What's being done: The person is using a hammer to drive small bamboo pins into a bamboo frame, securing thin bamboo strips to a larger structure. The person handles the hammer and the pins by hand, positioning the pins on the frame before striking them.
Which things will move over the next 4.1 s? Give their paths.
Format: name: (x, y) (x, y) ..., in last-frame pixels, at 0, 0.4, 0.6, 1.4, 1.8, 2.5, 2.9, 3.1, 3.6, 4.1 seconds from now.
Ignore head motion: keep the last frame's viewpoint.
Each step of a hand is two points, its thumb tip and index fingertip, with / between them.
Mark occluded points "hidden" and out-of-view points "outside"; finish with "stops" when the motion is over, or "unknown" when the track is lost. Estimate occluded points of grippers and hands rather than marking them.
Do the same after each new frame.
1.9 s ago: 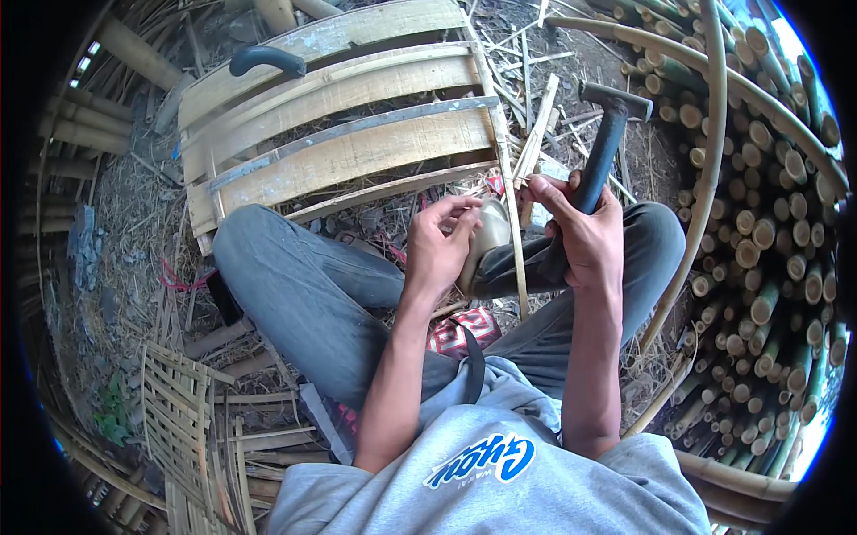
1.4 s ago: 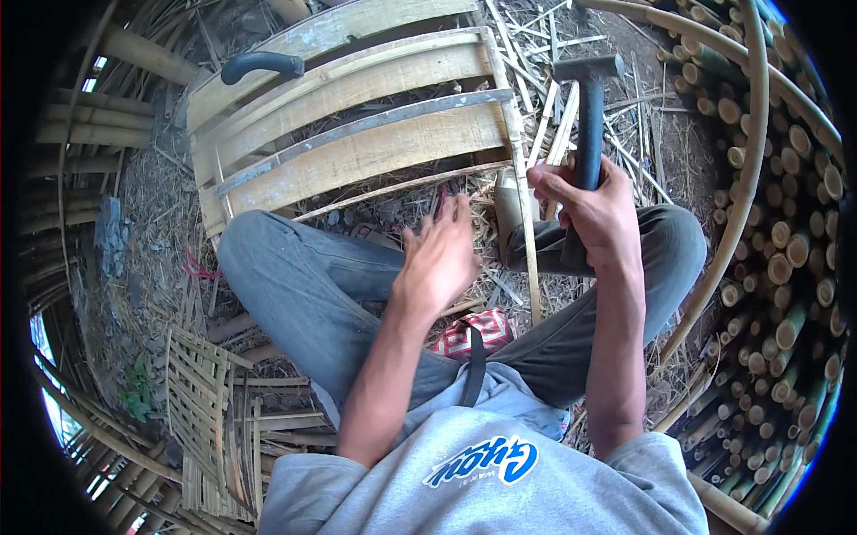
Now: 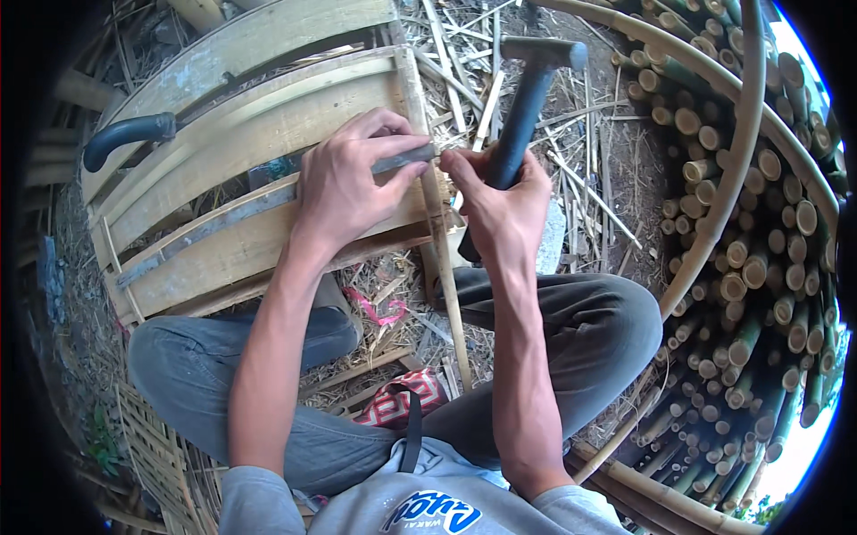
hammer with dark blue handle: (517, 131) (500, 120) (503, 115) (488, 111) (485, 117) (498, 194) (483, 198) (482, 218) (478, 224) (473, 218)
long thin grey strip: (268, 201) (261, 204) (263, 202) (257, 204) (252, 204) (258, 206) (254, 211) (257, 209) (251, 209) (245, 212)
small thin pin: (439, 154) (432, 149) (437, 145) (427, 149) (418, 151) (445, 153) (437, 156) (441, 155) (442, 152) (433, 152)
right hand: (450, 157)/(471, 161) (435, 150)/(458, 156) (440, 148)/(462, 152) (432, 153)/(459, 157) (417, 152)/(457, 162) (477, 218)/(465, 251) (475, 234)/(458, 249) (479, 246)/(457, 263) (480, 253)/(455, 267) (473, 246)/(455, 267)

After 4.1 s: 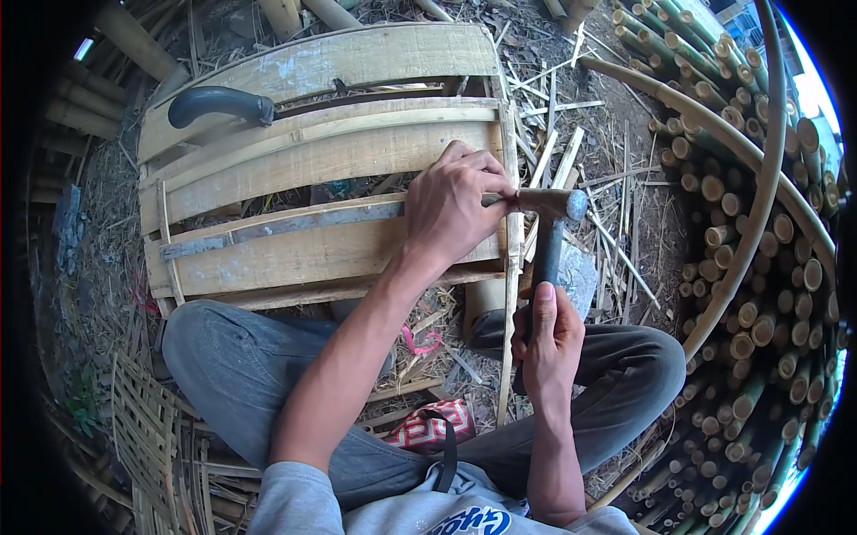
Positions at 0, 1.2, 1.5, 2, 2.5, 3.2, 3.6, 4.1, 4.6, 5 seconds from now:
hammer with dark blue handle: (546, 261) (552, 256) (544, 258) (528, 263) (552, 264) (551, 263) (537, 265) (536, 260) (546, 264) (559, 270)
small thin pin: (514, 199) (520, 200) (517, 201) (521, 200) (526, 199) (532, 196) (521, 196) (521, 197) (523, 196) (532, 198)
right hand: (546, 284)/(522, 302) (536, 298)/(565, 264) (527, 302)/(562, 262) (520, 303)/(553, 263) (529, 307)/(561, 270) (525, 300)/(557, 267) (522, 310)/(554, 276) (522, 304)/(550, 271) (529, 306)/(557, 276) (526, 311)/(556, 280)

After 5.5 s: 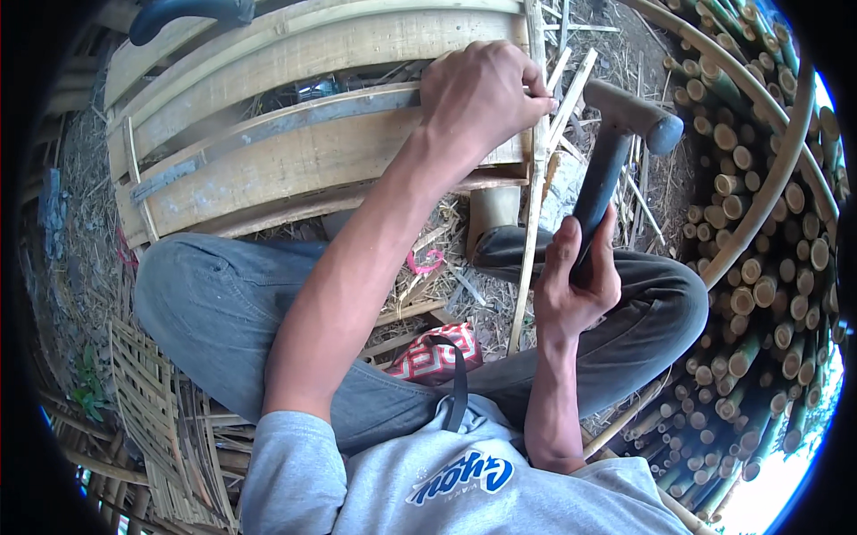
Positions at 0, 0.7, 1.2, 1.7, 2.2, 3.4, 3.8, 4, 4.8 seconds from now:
hammer with dark blue handle: (600, 183) (589, 180) (590, 186) (612, 187) (592, 182) (575, 173) (573, 171) (601, 176) (584, 174)

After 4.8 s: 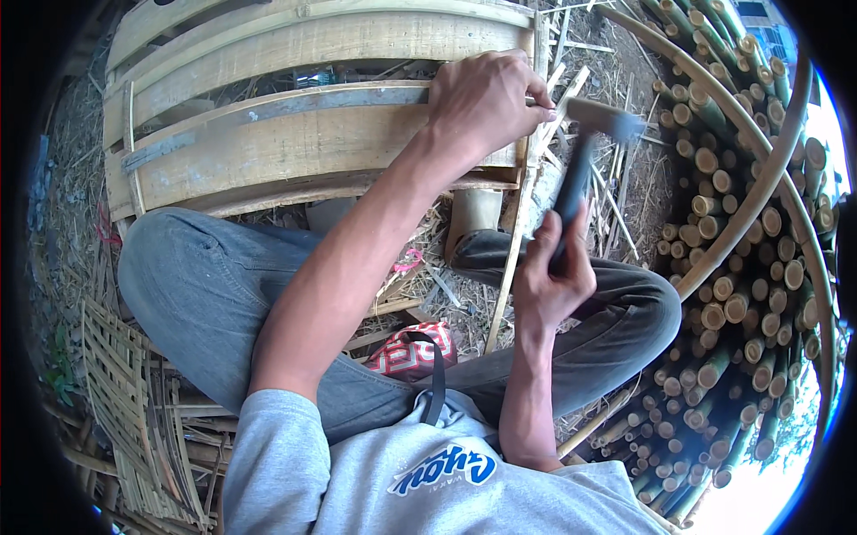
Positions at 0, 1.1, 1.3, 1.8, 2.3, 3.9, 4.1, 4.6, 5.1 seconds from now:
hammer with dark blue handle: (573, 185) (573, 182) (592, 187) (596, 189) (561, 178) (631, 221) (610, 214) (575, 180) (624, 196)
left hand: (545, 123)/(533, 112) (547, 117)/(536, 106) (547, 122)/(533, 110) (545, 122)/(531, 110) (539, 118)/(529, 108) (538, 122)/(539, 85) (538, 118)/(543, 81) (526, 105)/(519, 92) (533, 109)/(529, 96)
right hand: (548, 220)/(574, 197) (553, 222)/(580, 201) (559, 222)/(584, 198) (561, 233)/(588, 209) (547, 223)/(574, 198) (588, 228)/(589, 225) (583, 220)/(568, 233) (588, 192)/(544, 227) (612, 201)/(561, 222)

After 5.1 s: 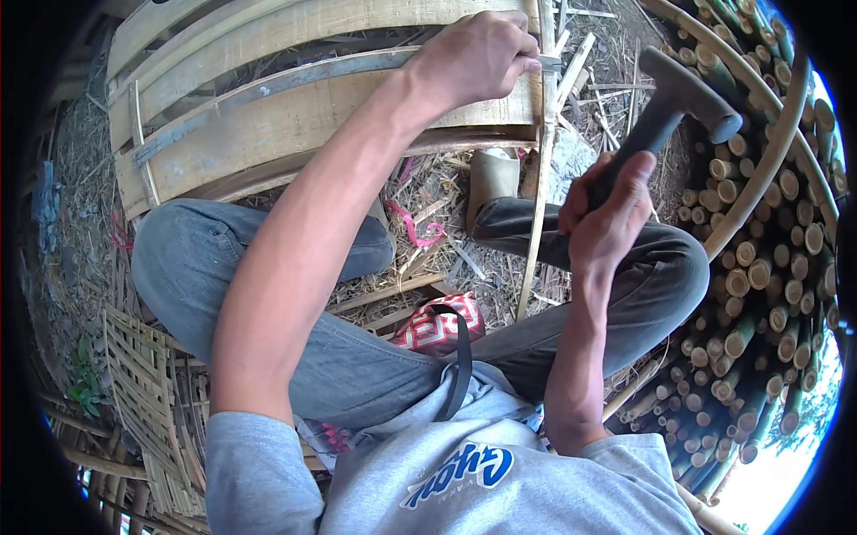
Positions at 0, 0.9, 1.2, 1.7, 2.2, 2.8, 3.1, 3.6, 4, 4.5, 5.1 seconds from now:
hammer with dark blue handle: (640, 144) (599, 134) (579, 127) (605, 132) (602, 132) (572, 120) (617, 139) (595, 128) (590, 120) stops
long thin grey strip: (327, 68) (337, 69) (341, 67) (339, 65) (341, 64) (330, 68) (333, 67) (351, 61) (352, 64) (348, 64) (340, 67)
left hand: (539, 68)/(533, 56) (557, 72)/(547, 61) (552, 60)/(546, 51) (558, 65)/(550, 52) (558, 62)/(550, 51) (550, 57)/(541, 49) (555, 64)/(551, 59) (556, 65)/(549, 57) stops
right hand: (629, 150)/(579, 176) (611, 140)/(563, 180) (593, 135)/(554, 177) (608, 133)/(569, 175) (606, 133)/(569, 177) (579, 128)/(555, 178) (616, 150)/(580, 185) (591, 136)/(559, 176) stops

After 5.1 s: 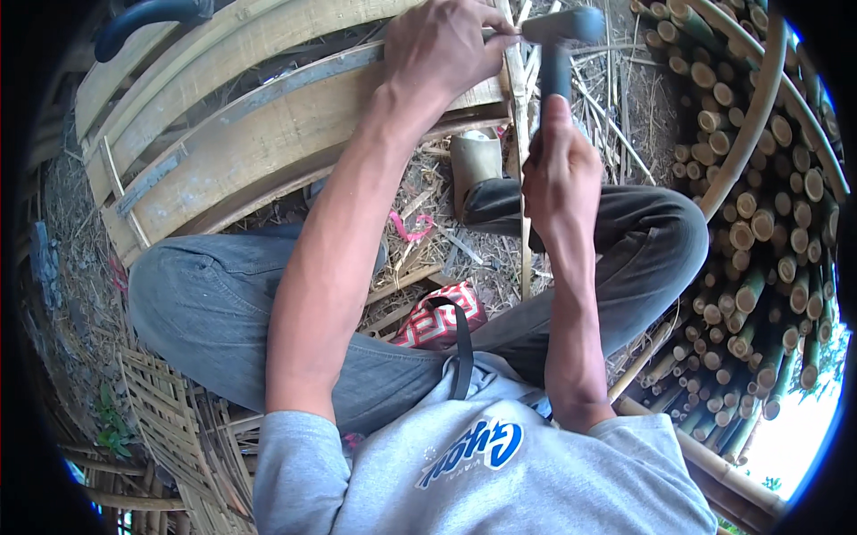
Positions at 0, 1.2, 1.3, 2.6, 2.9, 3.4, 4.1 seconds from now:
hammer with dark blue handle: (554, 91) (550, 144) (549, 143) (563, 144) (572, 102) (563, 96) (577, 104)
long thin grey strip: (295, 80) (322, 80) (323, 81) (329, 70) (313, 76) (316, 78) (322, 76)
left hand: (516, 38)/(503, 30) (488, 43)/(474, 29) (489, 48)/(475, 35) (481, 32)/(477, 28) (503, 44)/(499, 31) (519, 45)/(516, 36) (526, 38)/(518, 35)
right hand: (564, 103)/(539, 158) (515, 137)/(506, 156) (515, 137)/(505, 158) (528, 138)/(528, 164) (557, 104)/(538, 139) (569, 102)/(533, 147) (581, 113)/(537, 160)

